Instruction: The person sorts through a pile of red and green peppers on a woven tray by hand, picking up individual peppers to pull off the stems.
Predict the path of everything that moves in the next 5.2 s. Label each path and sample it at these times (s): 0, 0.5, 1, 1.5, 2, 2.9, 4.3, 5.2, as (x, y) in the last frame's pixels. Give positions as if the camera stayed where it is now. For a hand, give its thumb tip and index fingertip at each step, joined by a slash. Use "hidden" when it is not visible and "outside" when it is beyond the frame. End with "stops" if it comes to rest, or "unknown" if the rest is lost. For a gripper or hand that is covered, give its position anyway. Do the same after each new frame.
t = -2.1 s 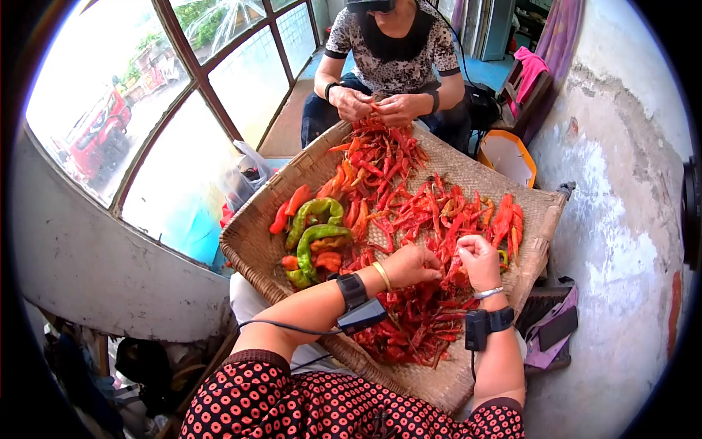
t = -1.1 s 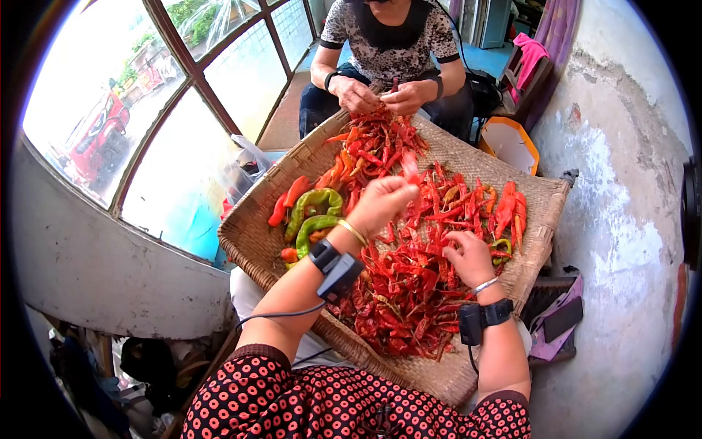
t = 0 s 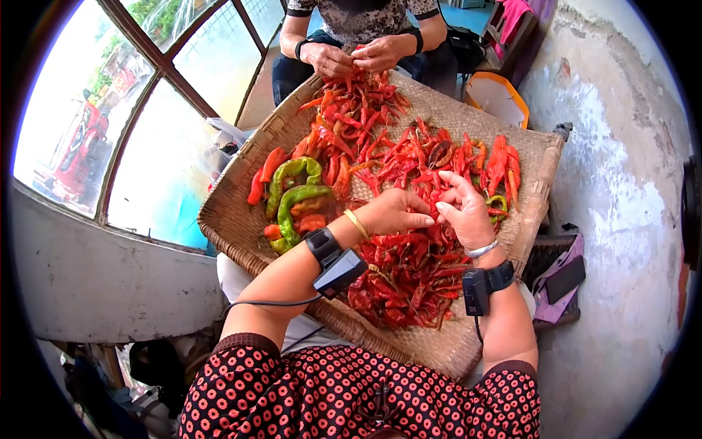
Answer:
red chili pepper: (434, 209) (379, 193) hidden hidden hidden hidden hidden hidden
left hand: (430, 217)/(425, 214) (388, 155)/(390, 162) (424, 218)/(419, 221) (387, 160)/(384, 151) (412, 196)/(413, 188) (389, 162)/(391, 158) (412, 196)/(422, 180) (408, 225)/(413, 217)
right hand: (439, 203)/(437, 175) (432, 224)/(429, 214) (433, 212)/(427, 203) (414, 227)/(413, 213) (414, 235)/(417, 231) (437, 209)/(430, 201) (438, 203)/(441, 184) (421, 216)/(413, 210)

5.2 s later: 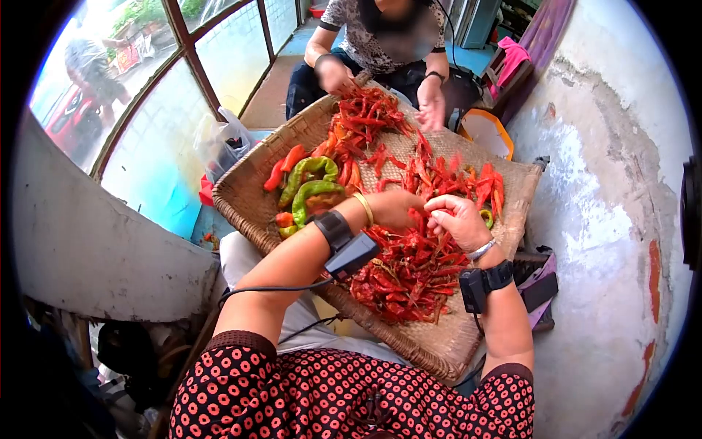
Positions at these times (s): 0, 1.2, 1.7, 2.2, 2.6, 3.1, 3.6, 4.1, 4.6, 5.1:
left hand: (419, 221)/(422, 216) (369, 159)/(384, 177) (393, 202)/(388, 197) (388, 226)/(388, 221) (416, 210)/(414, 202) (410, 201)/(408, 202) (398, 187)/(389, 194) (420, 223)/(421, 216) (396, 176)/(396, 168) (371, 213)/(378, 207)
right hand: (435, 212)/(427, 207) (440, 172)/(437, 174) (411, 176)/(415, 163) (409, 235)/(407, 223) (435, 215)/(435, 210) (429, 216)/(431, 213) (415, 252)/(418, 248) (425, 239)/(424, 239) (427, 226)/(425, 230) (418, 250)/(420, 247)

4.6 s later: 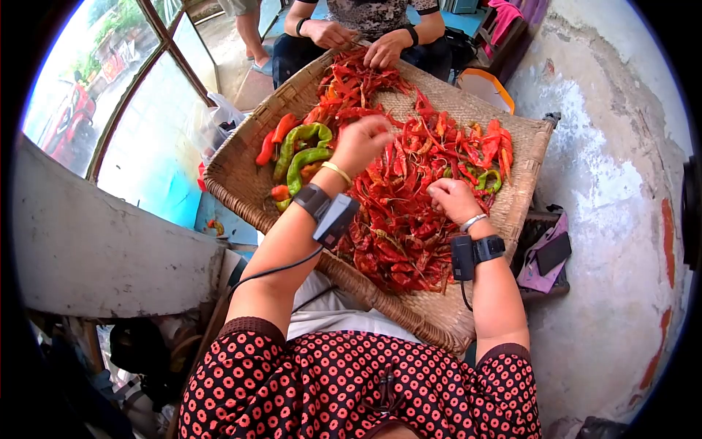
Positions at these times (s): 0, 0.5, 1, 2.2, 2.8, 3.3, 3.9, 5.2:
left hand: (392, 134)/(391, 126) (370, 177)/(377, 171) (424, 200)/(425, 189) (388, 196)/(388, 188) (413, 167)/(411, 157) (407, 193)/(406, 191) (386, 215)/(390, 205) (389, 185)/(396, 172)
right hand: (430, 185)/(429, 190) (423, 211)/(425, 209) (436, 177)/(431, 175) (419, 193)/(420, 189) (433, 181)/(427, 180) (423, 185)/(416, 184) (424, 191)/(430, 194) (403, 221)/(404, 210)

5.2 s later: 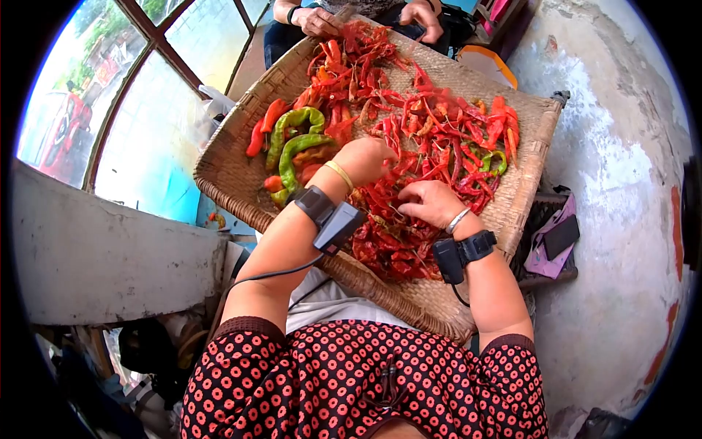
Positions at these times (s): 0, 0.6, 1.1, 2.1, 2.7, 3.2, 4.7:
long red chili pepper: hidden (402, 167) (375, 98) (365, 100) (365, 100) (365, 100) hidden
left hand: (385, 169)/(393, 155) (392, 172)/(393, 165) (374, 106)/(362, 91) (373, 120)/(365, 105) (385, 179)/(388, 171) (376, 144)/(380, 137) (405, 156)/(398, 151)
right hand: (402, 207)/(403, 195) (430, 201)/(431, 190) (438, 175)/(444, 180) (403, 196)/(402, 186) (414, 197)/(414, 191) (422, 190)/(422, 187) (402, 186)/(405, 181)

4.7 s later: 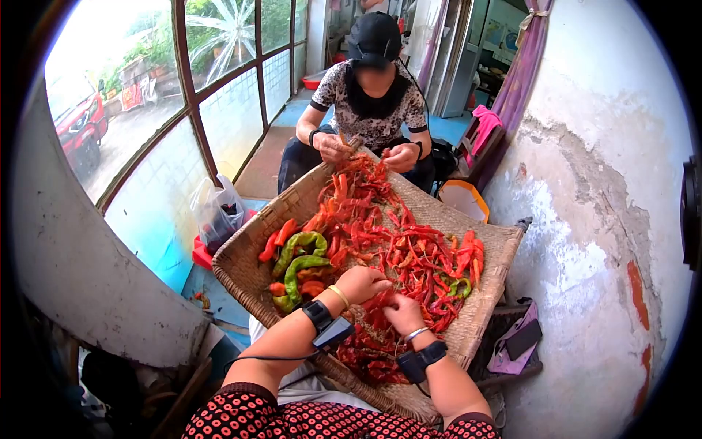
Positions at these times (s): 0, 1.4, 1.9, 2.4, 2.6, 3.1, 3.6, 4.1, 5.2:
left hand: (389, 283)/(383, 278) (386, 279)/(382, 277) (384, 298)/(385, 294) (394, 305)/(393, 300) (393, 298)/(388, 297) (394, 287)/(388, 293) (389, 298)/(392, 292) (391, 292)/(397, 284) (383, 299)/(386, 295)
right hand: (384, 305)/(386, 301) (400, 292)/(398, 291) (382, 322)/(383, 308) (402, 292)/(400, 288) (408, 287)/(407, 281) (398, 292)/(396, 289) (399, 293)/(401, 280) (399, 295)/(397, 285) (394, 294)/(391, 291)

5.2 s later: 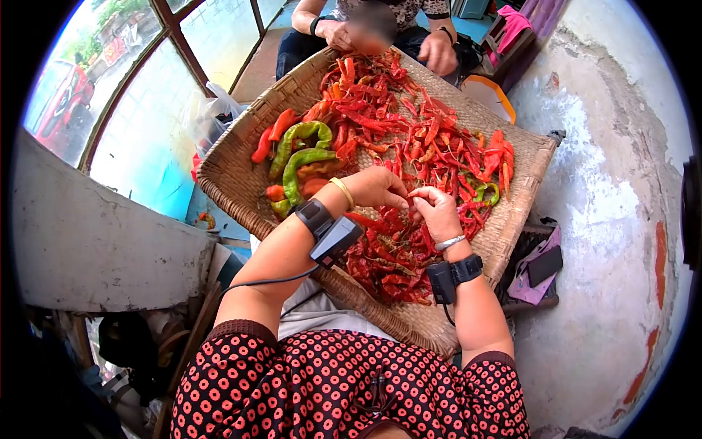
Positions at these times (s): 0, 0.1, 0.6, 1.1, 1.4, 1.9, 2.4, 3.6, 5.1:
left hand: (401, 201)/(404, 196) (396, 201)/(397, 195) (396, 176)/(396, 168) (401, 196)/(404, 179) (406, 202)/(415, 182) (418, 217)/(424, 207) (414, 246)/(402, 234) (414, 206)/(417, 191) (410, 190)/(411, 183)
right hand: (414, 196)/(410, 192) (414, 194)/(410, 190) (384, 223)/(385, 217) (440, 188)/(451, 170) (419, 203)/(426, 178) (438, 191)/(439, 179) (455, 192)/(455, 182) (418, 195)/(414, 191) (431, 189)/(425, 197)

